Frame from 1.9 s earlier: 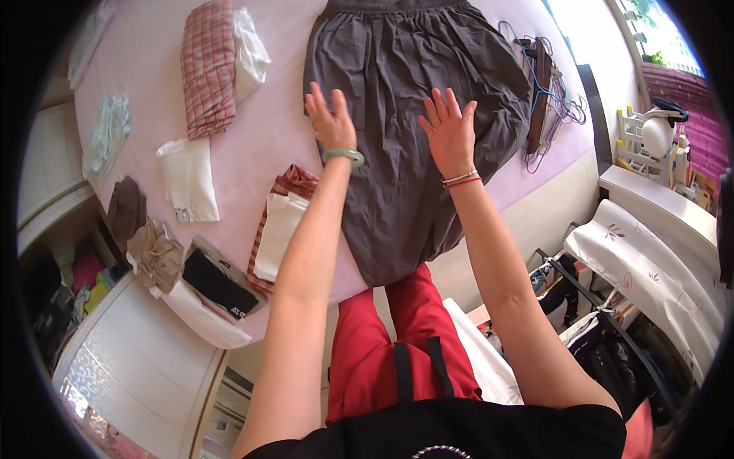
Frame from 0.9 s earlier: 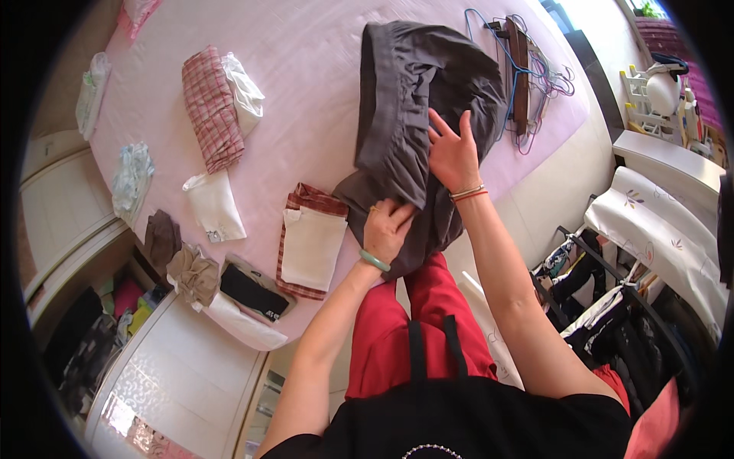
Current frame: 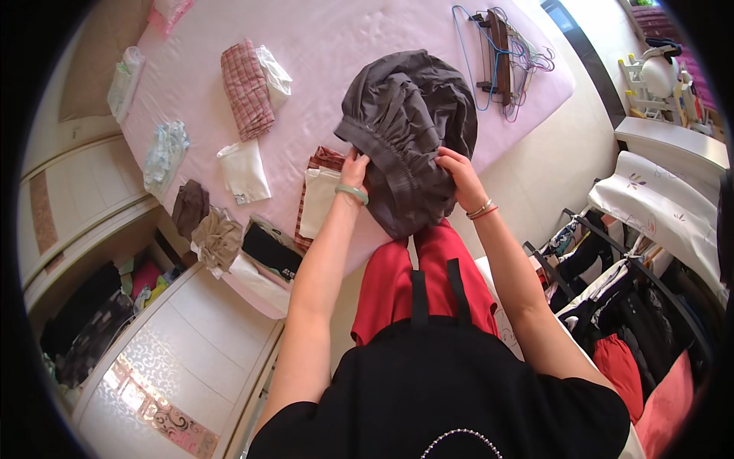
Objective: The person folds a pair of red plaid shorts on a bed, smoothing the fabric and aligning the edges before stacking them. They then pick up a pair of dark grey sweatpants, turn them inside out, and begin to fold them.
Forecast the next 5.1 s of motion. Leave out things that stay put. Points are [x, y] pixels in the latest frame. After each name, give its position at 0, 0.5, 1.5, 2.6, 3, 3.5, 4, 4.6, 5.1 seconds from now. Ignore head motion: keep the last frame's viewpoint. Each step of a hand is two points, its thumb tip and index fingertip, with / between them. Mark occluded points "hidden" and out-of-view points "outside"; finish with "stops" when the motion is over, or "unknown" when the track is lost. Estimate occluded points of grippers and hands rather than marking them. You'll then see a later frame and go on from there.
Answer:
dark grey sweatpants: [408, 138] [415, 163] [425, 172] [420, 198] [406, 221] [414, 206] [421, 212] [426, 198] [404, 202]
left hand: [371, 149]/[373, 140] [376, 133]/[381, 122] [421, 133]/[419, 113] [426, 182]/[438, 150] [357, 146]/[369, 117] [389, 162]/[371, 121] [420, 228]/[415, 157] [437, 212]/[444, 125] [367, 177]/[374, 131]
right hand: [434, 159]/[431, 145] [390, 121]/[401, 117] [444, 113]/[436, 111] [444, 142]/[449, 110] [439, 233]/[433, 144] [461, 193]/[433, 152] [481, 158]/[457, 114] [486, 107]/[482, 79] [459, 168]/[469, 121]

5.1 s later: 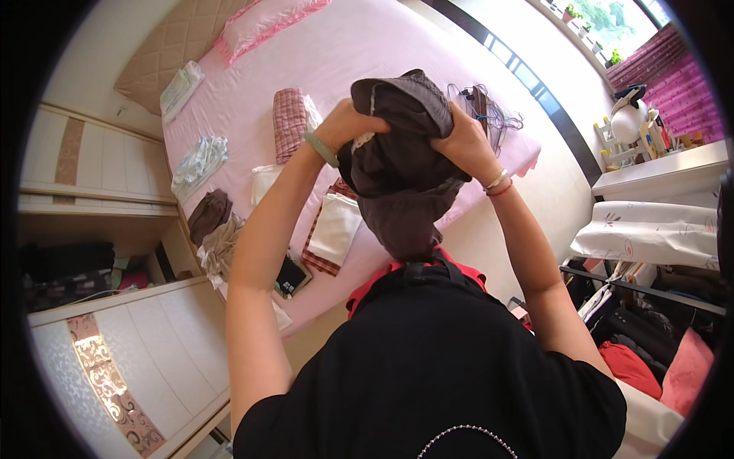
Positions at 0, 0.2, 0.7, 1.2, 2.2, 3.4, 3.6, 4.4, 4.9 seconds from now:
dark grey sweatpants: [404, 161] [417, 167] [411, 156] [401, 156] [426, 161] [426, 165] [421, 157] [413, 153] [405, 151]
left hand: [388, 124]/[392, 111] [419, 141]/[424, 121] [404, 118]/[411, 105] [389, 113]/[376, 96] [426, 142]/[433, 117] [420, 137]/[413, 111] [404, 126]/[404, 115] [407, 136]/[403, 120] [402, 109]/[419, 114]
right hand: [434, 135]/[439, 114] [440, 121]/[441, 109] [433, 121]/[448, 107] [421, 135]/[428, 108] [447, 114]/[449, 90] [449, 110]/[438, 113] [450, 121]/[435, 125] [454, 91]/[440, 98] [441, 122]/[440, 92]

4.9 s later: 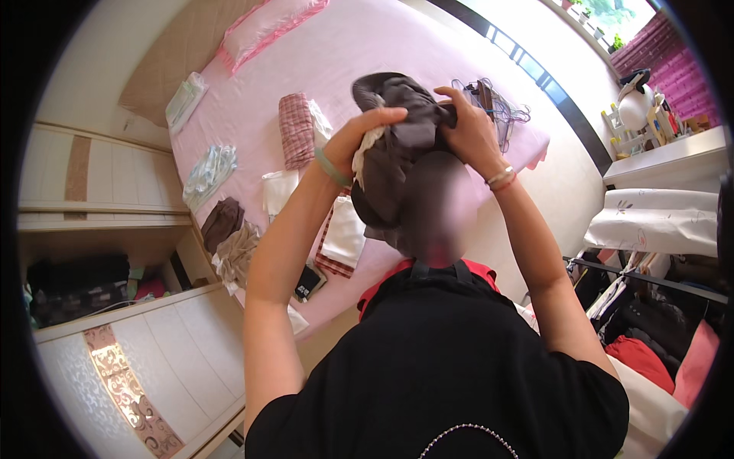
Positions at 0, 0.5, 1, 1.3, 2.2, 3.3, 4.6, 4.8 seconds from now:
dark grey sweatpants: [407, 155] [410, 161] [404, 155] [405, 155] [412, 167] [411, 159] [399, 138] [400, 150]
left hand: [400, 113]/[418, 117] [398, 137]/[411, 129] [383, 110]/[404, 104] [391, 113]/[407, 107] [429, 137]/[427, 120] [395, 118]/[405, 110] [343, 126]/[343, 123] [366, 96]/[372, 93]
right hand: [442, 123]/[439, 92] [446, 115]/[445, 99] [425, 133]/[438, 85] [425, 137]/[424, 121] [431, 107]/[432, 109] [439, 126]/[443, 118] [551, 62]/[555, 62] [439, 105]/[447, 87]

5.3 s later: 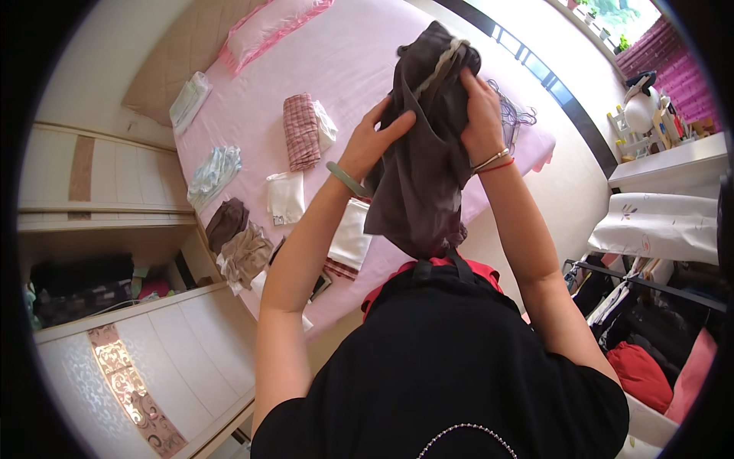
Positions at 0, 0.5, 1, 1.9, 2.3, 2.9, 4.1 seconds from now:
dark grey sweatpants: [422, 149] [425, 67] [410, 151] [418, 152] [433, 152] [424, 160] [437, 163]
left hand: [405, 111]/[386, 96] [392, 47]/[385, 45] [418, 105]/[417, 82] [410, 118]/[407, 104] [431, 108]/[430, 105] [406, 101]/[414, 98] [401, 118]/[402, 108]
right hand: [464, 64]/[448, 62] [493, 51]/[476, 36] [440, 107]/[445, 92] [457, 100]/[448, 99] [465, 105]/[464, 88] [442, 124]/[441, 92] [455, 111]/[442, 95]

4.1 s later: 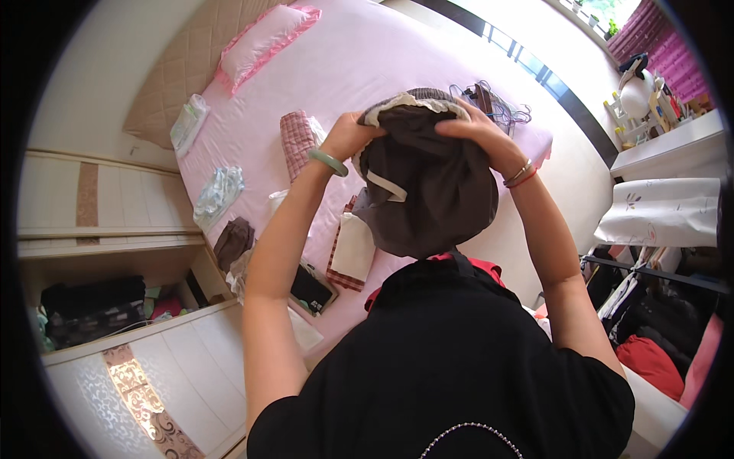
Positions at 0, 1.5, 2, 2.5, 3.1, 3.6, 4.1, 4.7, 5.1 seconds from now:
left hand: [389, 132]/[390, 122] [417, 134]/[425, 111] [409, 119]/[412, 107] [401, 119]/[391, 99] [415, 130]/[401, 108] [428, 138]/[436, 118] [405, 122]/[402, 113] [404, 128]/[394, 117] [438, 145]/[442, 128]
right hand: [438, 122]/[426, 106] [442, 127]/[456, 110] [435, 135]/[447, 113] [440, 138]/[428, 120] [446, 132]/[440, 111] [452, 124]/[463, 105] [436, 143]/[437, 119] [437, 143]/[428, 126] [455, 124]/[469, 102]

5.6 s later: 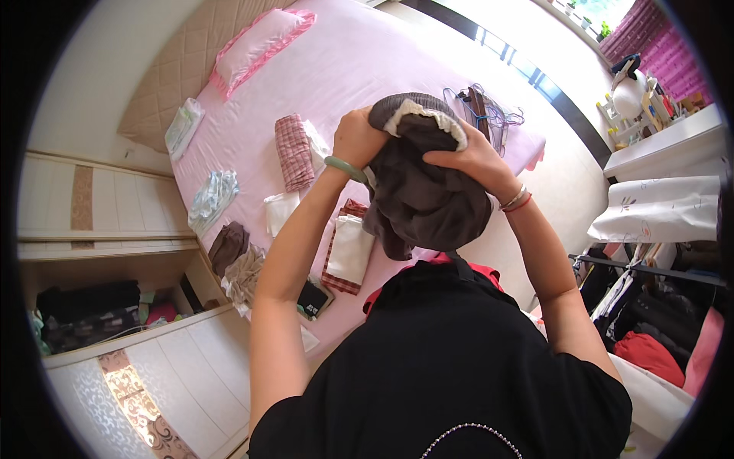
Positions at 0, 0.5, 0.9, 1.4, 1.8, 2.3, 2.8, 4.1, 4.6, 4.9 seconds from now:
dark grey sweatpants: [424, 181] [434, 185] [425, 185] [437, 187] [434, 185] [436, 192] [432, 192] [418, 146] [395, 141] [393, 166]
left hand: [402, 123]/[394, 114] [423, 158]/[422, 128] [410, 141]/[408, 129] [422, 172]/[427, 141] [404, 141]/[404, 128] [416, 173]/[426, 148] [406, 164]/[434, 153] [365, 119]/[365, 116] [327, 103]/[341, 113] [386, 122]/[386, 138]
right hand: [431, 150]/[431, 123] [449, 137]/[446, 119] [438, 152]/[446, 126] [455, 147]/[445, 127] [450, 163]/[430, 140] [458, 158]/[441, 137] [440, 140]/[433, 121] [521, 84]/[509, 87] [504, 117]/[519, 110] [455, 112]/[454, 88]

